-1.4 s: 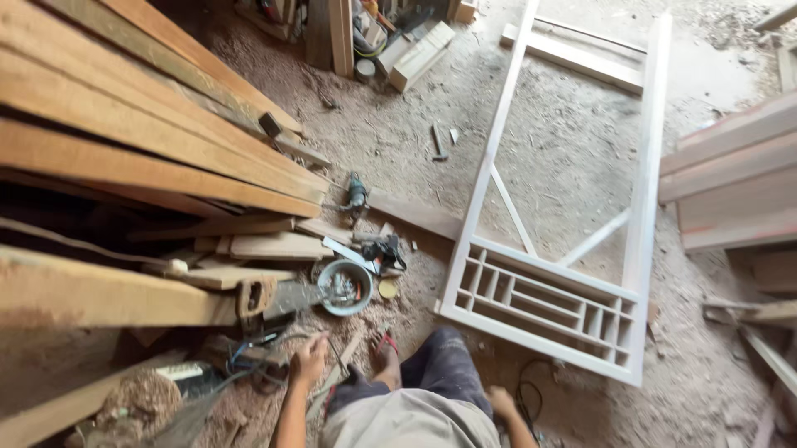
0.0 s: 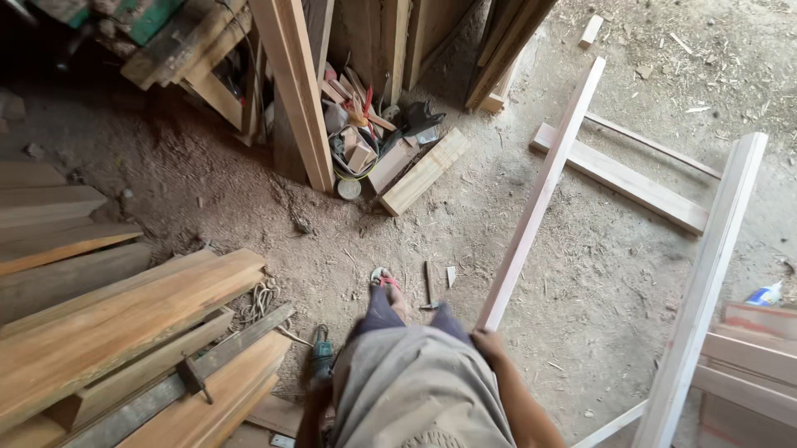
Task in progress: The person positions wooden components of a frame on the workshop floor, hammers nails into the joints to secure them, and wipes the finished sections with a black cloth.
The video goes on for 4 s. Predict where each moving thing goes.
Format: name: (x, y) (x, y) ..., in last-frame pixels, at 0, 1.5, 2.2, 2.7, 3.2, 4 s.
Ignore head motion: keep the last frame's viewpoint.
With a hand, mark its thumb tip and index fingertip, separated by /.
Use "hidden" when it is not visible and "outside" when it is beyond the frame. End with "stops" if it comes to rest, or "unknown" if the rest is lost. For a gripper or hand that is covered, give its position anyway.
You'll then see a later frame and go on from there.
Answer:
black plastic bag: (420, 118) (421, 97) (404, 157) (407, 162) (399, 159) (374, 85)
left hand: (336, 368)/(336, 369) (395, 201)/(390, 213) (382, 133)/(370, 118) (382, 136)/(376, 128) (375, 128)/(368, 121) (397, 66)/(387, 45)
right hand: (465, 316)/(464, 320) (416, 98)/(411, 102) (435, 156)/(421, 140) (437, 171)/(429, 156) (429, 178)/(424, 164) (390, 92)/(390, 68)

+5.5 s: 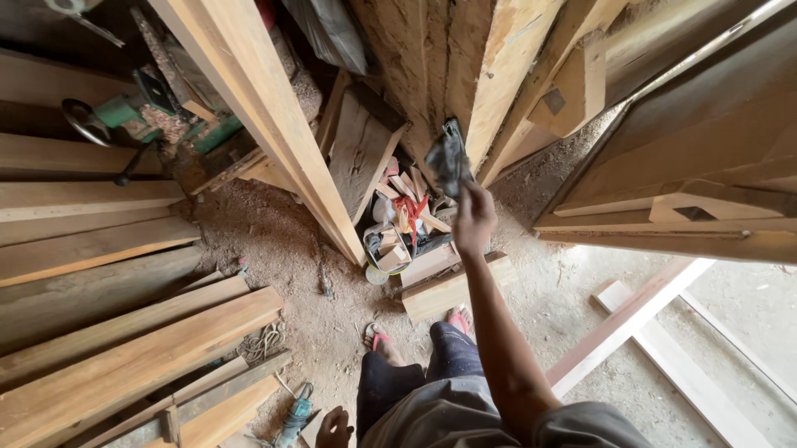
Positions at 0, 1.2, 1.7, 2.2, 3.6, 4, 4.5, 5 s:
black plastic bag: (448, 157) hidden (455, 229) (455, 229) (455, 229) (455, 229) (455, 229) hidden
small black plastic bag of nails: hidden (443, 235) (416, 255) (429, 276) outside outside outside outside
left hand: (350, 392)/(346, 389) (410, 405)/(384, 378) (403, 383)/(380, 363) (407, 341)/(396, 329) outside outside outside outside
right hand: (465, 189)/(463, 184) (444, 246)/(442, 236) (429, 268)/(428, 265) (440, 297)/(436, 295) outside outside outside outside

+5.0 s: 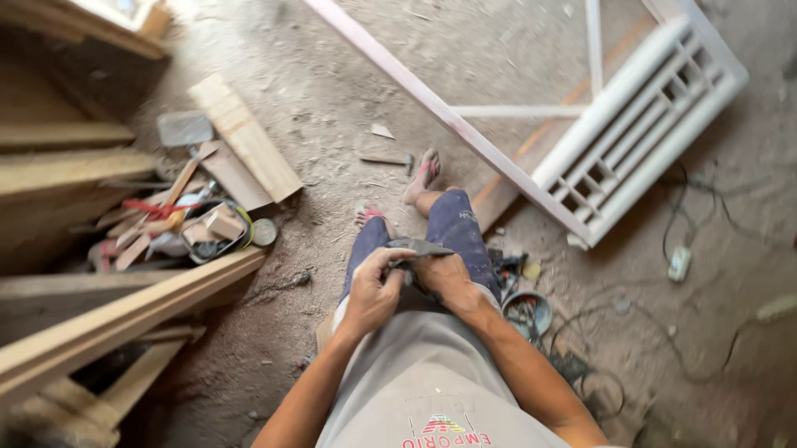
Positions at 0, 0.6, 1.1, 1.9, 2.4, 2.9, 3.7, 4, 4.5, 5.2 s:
small black plastic bag of nails: (417, 253) (550, 247) (633, 237) (548, 227) stops
wooden-handled hammer: (389, 159) (389, 159) (389, 159) (409, 140) (424, 126) (537, 144) (540, 221) (535, 237) stops
small nail: hidden hidden hidden hidden (559, 216) (548, 201) (552, 194) (555, 195) (562, 199) (571, 203)
left hand: (399, 272)/(411, 256) (549, 243)/(553, 237) (489, 187)/(482, 178) (421, 143)/(415, 140) (460, 137)/(458, 135) (529, 170)/(528, 170) (537, 213)/(536, 210) (540, 196)/(542, 193) (543, 193)/(539, 191) (566, 202)/(566, 201)
right hand: (419, 265)/(420, 261) (562, 274)/(563, 278) (624, 255)/(620, 258) (560, 249)/(560, 251) (551, 221)/(552, 220) (543, 204)/(543, 203) (549, 217)/(549, 214) (544, 228)/(544, 229) stops

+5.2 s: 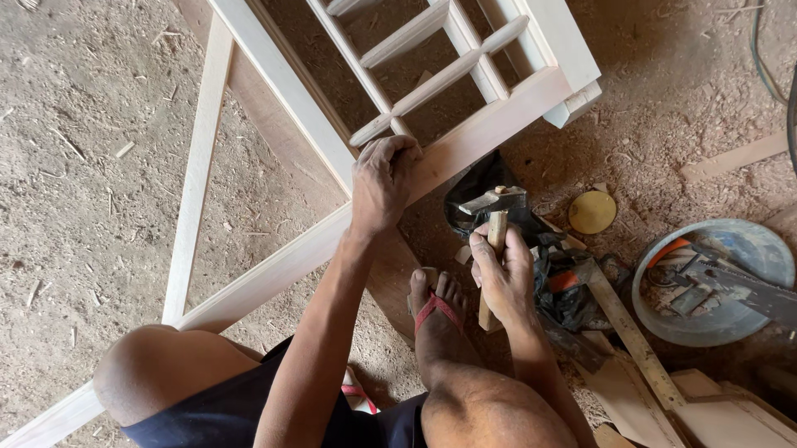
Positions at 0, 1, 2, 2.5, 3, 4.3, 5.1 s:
wooden-handled hammer: (496, 234) (486, 171) (440, 155) (430, 148) (423, 140) (401, 138) (472, 164)
small nail: (411, 153) hidden (401, 157) (395, 154) (393, 153) (384, 152) hidden
left hand: (413, 150)/(413, 147) (408, 153)/(410, 142) (413, 158)/(394, 130) (412, 155)/(389, 125) (411, 156)/(386, 128) (408, 166)/(375, 116) (407, 146)/(414, 131)
right hand: (473, 237)/(476, 235) (477, 201)/(496, 159) (458, 186)/(456, 150) (452, 181)/(448, 142) (450, 175)/(447, 134) (433, 171)/(424, 132) (482, 192)/(487, 160)

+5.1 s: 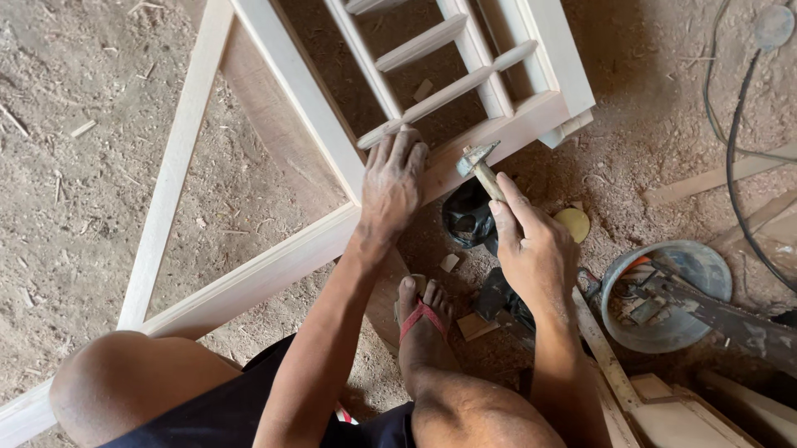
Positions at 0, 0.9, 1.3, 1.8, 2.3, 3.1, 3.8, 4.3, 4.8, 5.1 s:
small black plastic bag of nails: (467, 215) (467, 215) (467, 215) (467, 215) (467, 215) (519, 227) (514, 232) stops
wooden-handled hammer: (487, 178) (504, 178) (507, 182) (497, 173) (531, 167) (570, 205) (530, 211) (520, 211) (481, 210) (473, 207)
small nail: hidden hidden hidden hidden (378, 205) (378, 205) (377, 209) (371, 176) (364, 139) (364, 140)
left hand: (416, 154)/(422, 140) (412, 155)/(410, 145) (425, 151)/(415, 154) (424, 152)/(416, 168) (403, 109)/(402, 126) (510, 242)/(494, 242) (374, 230)/(380, 215) (352, 194)/(358, 186) (365, 137)/(364, 136) (365, 137)/(366, 134)
right hand: (496, 206)/(502, 175) (511, 210)/(520, 177) (516, 209)/(523, 177) (505, 204)/(512, 172) (537, 201)/(548, 168) (569, 243)/(591, 211) (533, 246)/(550, 212) (524, 245)/(538, 213) (489, 241)/(498, 208) (480, 236)/(488, 204)

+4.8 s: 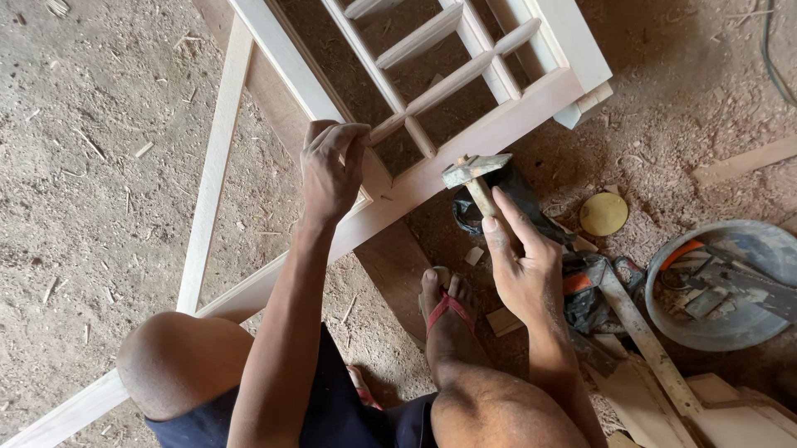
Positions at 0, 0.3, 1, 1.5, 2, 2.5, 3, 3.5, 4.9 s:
wooden-handled hammer: (479, 193) (471, 190) (398, 132) (404, 118) (412, 112) (392, 139) (382, 144) (382, 143) (463, 133)
left hand: (366, 132)/(365, 131) (366, 132)/(366, 129) (365, 134)/(352, 111) (364, 134)/(351, 106) (364, 127)/(354, 108) (360, 126)/(356, 113) (345, 135)/(341, 92) (342, 142)/(335, 87) (377, 196)/(382, 188)
right hand: (489, 223)/(498, 190) (479, 219)/(487, 186) (413, 179)/(419, 136) (411, 159)/(418, 113) (422, 154)/(431, 113) (410, 170)/(411, 134) (405, 169)/(404, 127) (397, 169)/(397, 125) (468, 178)/(482, 138)

